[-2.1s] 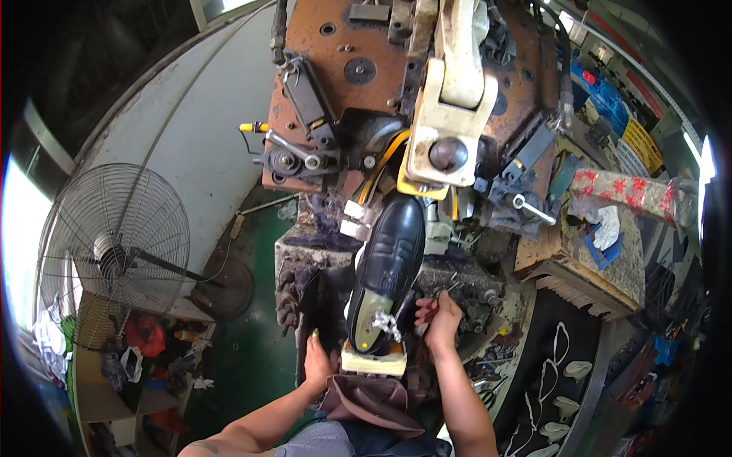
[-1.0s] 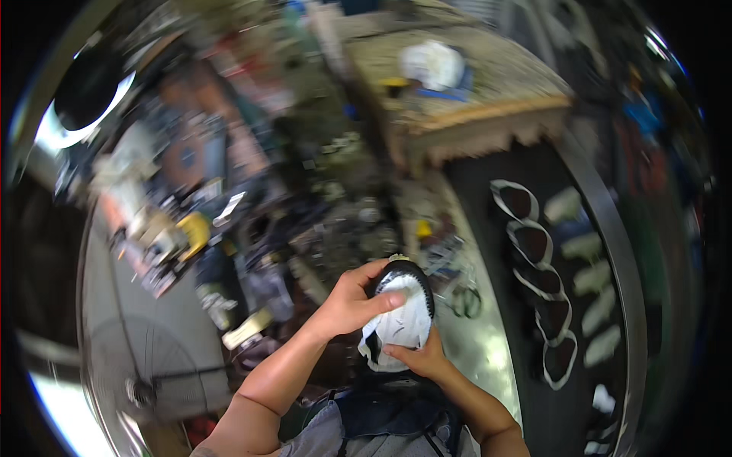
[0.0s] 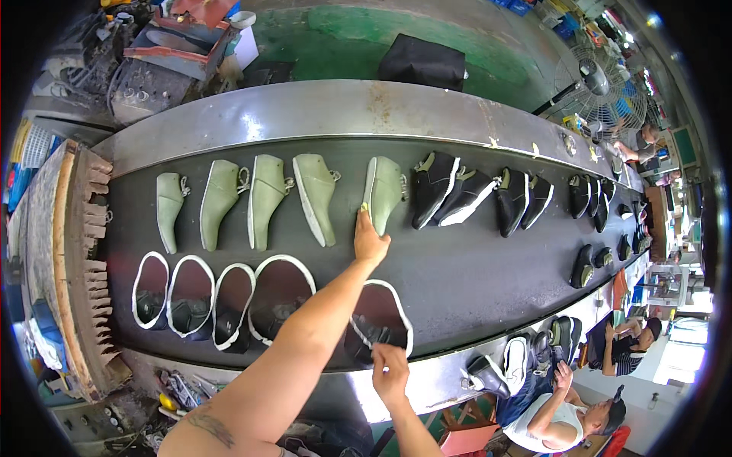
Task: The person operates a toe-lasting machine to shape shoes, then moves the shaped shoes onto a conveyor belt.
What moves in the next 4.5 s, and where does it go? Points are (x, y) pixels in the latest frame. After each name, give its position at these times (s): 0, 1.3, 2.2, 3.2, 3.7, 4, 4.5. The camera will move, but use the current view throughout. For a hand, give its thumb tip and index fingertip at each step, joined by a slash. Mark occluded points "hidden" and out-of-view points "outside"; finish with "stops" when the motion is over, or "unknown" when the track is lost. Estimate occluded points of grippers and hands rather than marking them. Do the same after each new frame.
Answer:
black shoe upper: (379, 322) outside outside stops
green shoe last: (383, 192) outside outside outside outside hidden hidden
left hand: (382, 231)/(363, 208) outside outside outside outside unknown
right hand: (374, 355)/(375, 349) outside outside outside outside outside (303, 379)/(310, 366)

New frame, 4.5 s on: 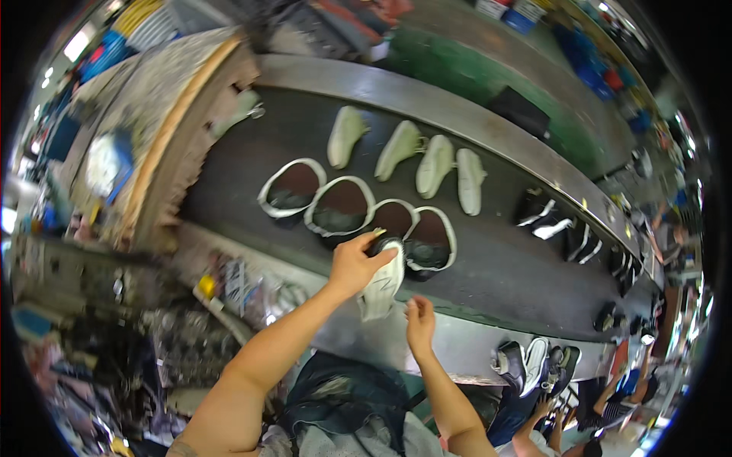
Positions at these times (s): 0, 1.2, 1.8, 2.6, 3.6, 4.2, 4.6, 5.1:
black shoe on a last: (382, 278) (528, 213) stops
black shoe upper: (146, 444) (146, 444) (146, 444) hidden hidden outside outside (324, 295)
black shoe upper: (429, 241) (378, 255) (177, 378) (135, 443) (139, 439) (142, 447) (142, 447) hidden
green shoe last: (470, 181) (420, 265) (219, 403) (174, 452) (186, 439) (177, 445) hidden hidden
left hand: (390, 254)/(381, 237) (328, 224)/(338, 226) (134, 347)/(141, 357) (149, 441)/(152, 439) (174, 436)/(176, 432) outside outside/(143, 453) (328, 264)/(320, 247)
right hand: (405, 306)/(412, 298) (432, 254)/(419, 252) (193, 333)/(202, 343) (146, 412)/(149, 419) (153, 396)/(160, 406) (155, 415)/(167, 421) outside/(186, 452) (340, 319)/(352, 288)

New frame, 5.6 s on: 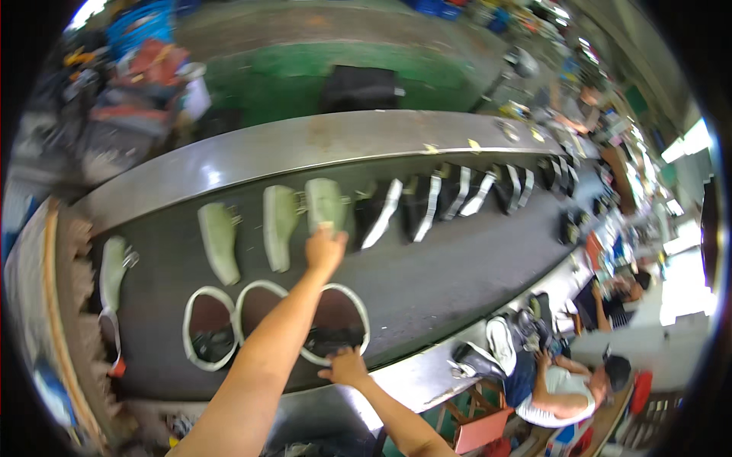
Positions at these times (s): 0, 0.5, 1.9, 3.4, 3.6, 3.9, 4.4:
black shoe upper: (335, 323) (319, 351) hidden hidden hidden hidden hidden
green shoe last: (326, 208) (291, 257) hidden hidden hidden hidden hidden
left hand: (346, 235)/(324, 232) (279, 286)/(276, 271) unknown

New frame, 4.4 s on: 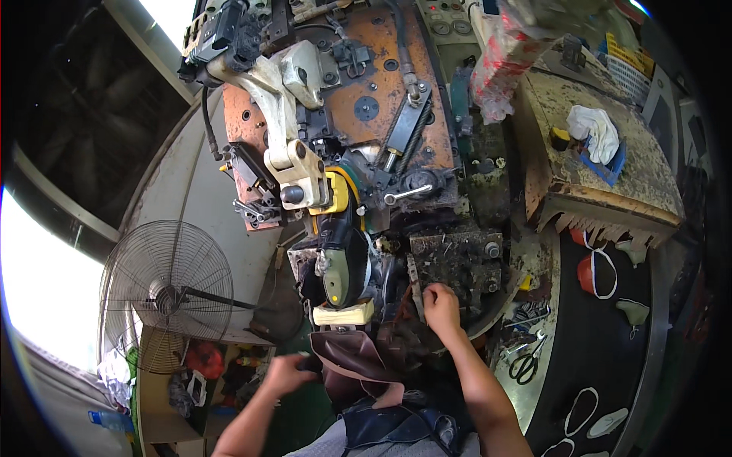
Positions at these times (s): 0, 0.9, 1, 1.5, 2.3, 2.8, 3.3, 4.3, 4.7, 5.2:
black shoe upper: (309, 366) (560, 427) (577, 447) outside stops
black shoe upper: (558, 450) (558, 450) (558, 450) outside outside outside outside outside (543, 411) (545, 351)
green shoe last: (600, 451) (600, 451) (600, 451) outside (577, 418) (529, 409) (527, 407) (543, 400) (560, 444) (543, 402)
left hand: (310, 378)/(305, 367) (581, 425)/(584, 417) (587, 444)/(591, 434) outside/(586, 456) (570, 415)/(572, 414) (521, 393)/(509, 377) (514, 390)/(511, 375) (533, 375)/(522, 374) (549, 377)/(552, 371) (555, 296)/(543, 308)
right hand: (425, 290)/(425, 289) (523, 433)/(546, 433) outside outside outside (524, 440)/(535, 440) (531, 433)/(528, 437) (528, 456)/outside (559, 438)/(557, 432) (540, 390)/(534, 391)

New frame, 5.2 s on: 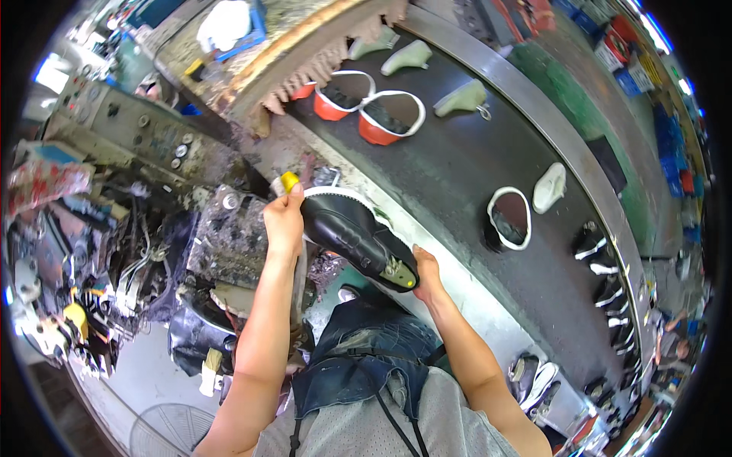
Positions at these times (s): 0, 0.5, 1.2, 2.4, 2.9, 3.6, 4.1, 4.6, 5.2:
black shoe upper: hidden hidden hidden hidden (208, 428) (349, 255) (572, 222) (589, 233) (589, 233)
black shoe upper: (349, 232) (186, 307) (138, 321) (142, 329) stops
black shoe upper: (508, 219) (508, 219) (508, 219) (508, 219) (508, 219) (508, 219) (508, 219) (550, 240) (490, 213)
green shoe last: (397, 273) (197, 364) (150, 366) (150, 368) (150, 368) hidden hidden hidden hidden
green shoe last: (549, 187) (549, 187) (549, 187) (549, 187) (549, 187) (549, 187) (549, 187) (571, 194) (533, 231)
left hand: (298, 188)/(305, 205) (134, 259)/(154, 278) (144, 330)/(147, 326) (243, 341)/(241, 334) (196, 420)/(186, 415) (339, 243)/(337, 211) (579, 212)/(573, 199) (554, 220)/(553, 197) (468, 176)/(468, 182)
right hand: (412, 246)/(406, 253) (218, 257)/(232, 269) (159, 296)/(158, 304) (186, 289)/(193, 301) (176, 326)/(189, 336) (344, 298)/(354, 250) (517, 265)/(531, 257) (532, 260)/(534, 257) (536, 231)/(525, 222)

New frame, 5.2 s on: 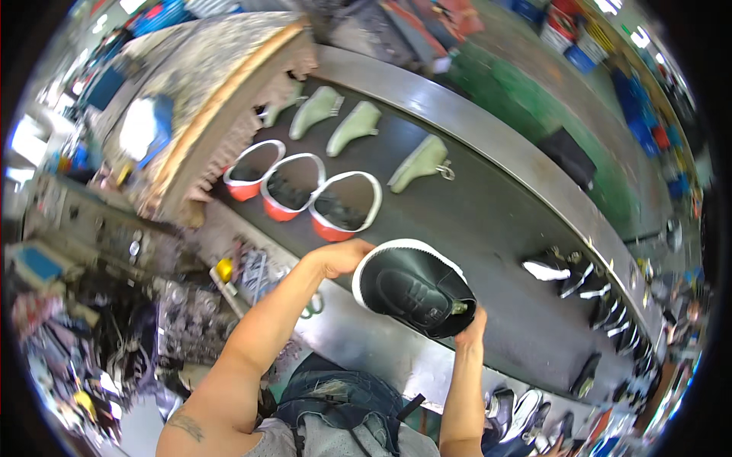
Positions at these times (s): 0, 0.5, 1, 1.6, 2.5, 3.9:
black shoe upper: (135, 410) (135, 410) (135, 410) (135, 410) (268, 448) (219, 355)
black shoe upper: (414, 289) (218, 327) (134, 405) (128, 397) (131, 408) (131, 408)
green shoe last: (457, 308) (258, 377) (169, 423) (161, 416) (178, 410) hidden
left hand: (378, 263)/(383, 265) (165, 287)/(180, 295) (113, 401)/(114, 392) (135, 404)/(137, 403) (263, 422)/(257, 413) (239, 333)/(246, 311)
right hand: (473, 294)/(460, 286) (257, 307)/(250, 308) (139, 378)/(149, 386) (136, 378)/(139, 386) (156, 369)/(162, 380) (262, 373)/(269, 324)

